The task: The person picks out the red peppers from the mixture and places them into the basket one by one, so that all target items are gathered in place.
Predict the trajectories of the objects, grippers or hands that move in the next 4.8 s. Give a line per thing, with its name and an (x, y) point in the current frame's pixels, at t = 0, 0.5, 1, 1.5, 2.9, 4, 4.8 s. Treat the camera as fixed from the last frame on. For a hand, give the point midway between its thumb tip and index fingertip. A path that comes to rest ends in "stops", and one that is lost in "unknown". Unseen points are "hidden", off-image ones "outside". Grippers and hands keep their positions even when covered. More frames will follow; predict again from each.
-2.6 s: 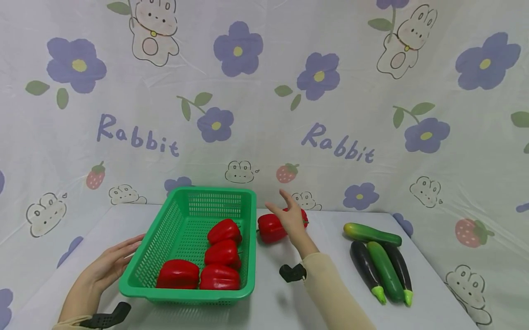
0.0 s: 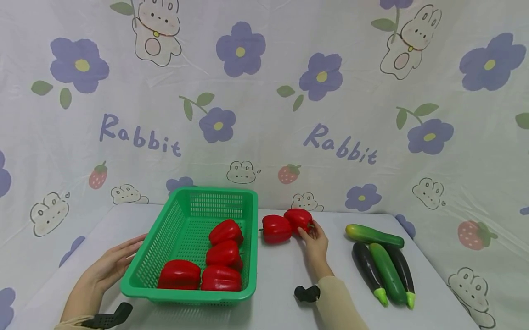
red bell pepper: (298, 220) (301, 219) (303, 218) (308, 217) (281, 194) (242, 189) (214, 208)
right hand: (307, 218) (311, 217) (312, 217) (317, 216) (294, 194) (261, 189) (235, 203)

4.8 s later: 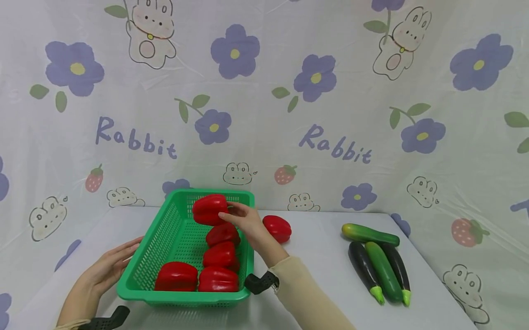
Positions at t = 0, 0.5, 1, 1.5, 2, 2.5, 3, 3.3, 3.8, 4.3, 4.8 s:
red bell pepper: (210, 209) (201, 220) (194, 232) (189, 240) (190, 247) (190, 247) (185, 251) stops
right hand: (232, 204) (223, 213) (217, 220) (212, 228) (211, 231) (212, 233) (208, 235) (208, 236) (203, 228) (212, 211) (232, 202)

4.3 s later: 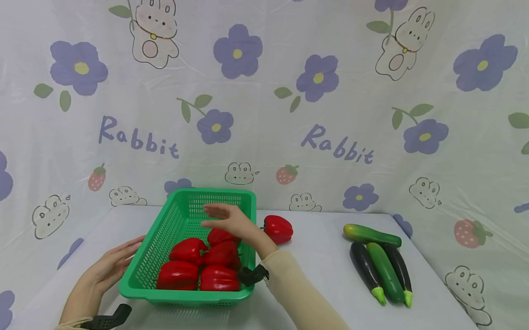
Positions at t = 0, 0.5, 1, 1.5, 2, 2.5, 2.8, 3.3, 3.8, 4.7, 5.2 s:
red bell pepper: (278, 229) (278, 229) (278, 229) (278, 229) (278, 228) (281, 226) (280, 226) (284, 225) (279, 211) (243, 193) (224, 204)
right hand: (214, 210) (234, 202) (255, 201) (270, 207) (276, 212) (282, 213) (282, 213) (288, 210) (283, 198) (252, 183) (234, 192)

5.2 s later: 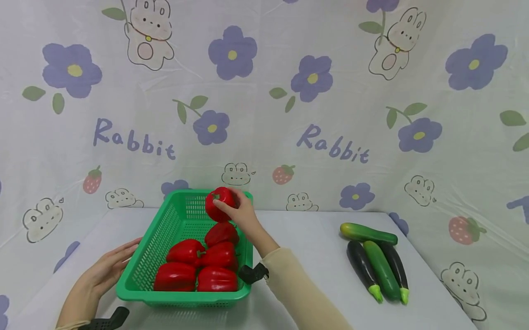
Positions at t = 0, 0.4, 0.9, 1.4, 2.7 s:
red bell pepper: (221, 204) (210, 221) (203, 231) stops
right hand: (230, 192) (218, 205) (212, 215) (210, 216) (220, 213)

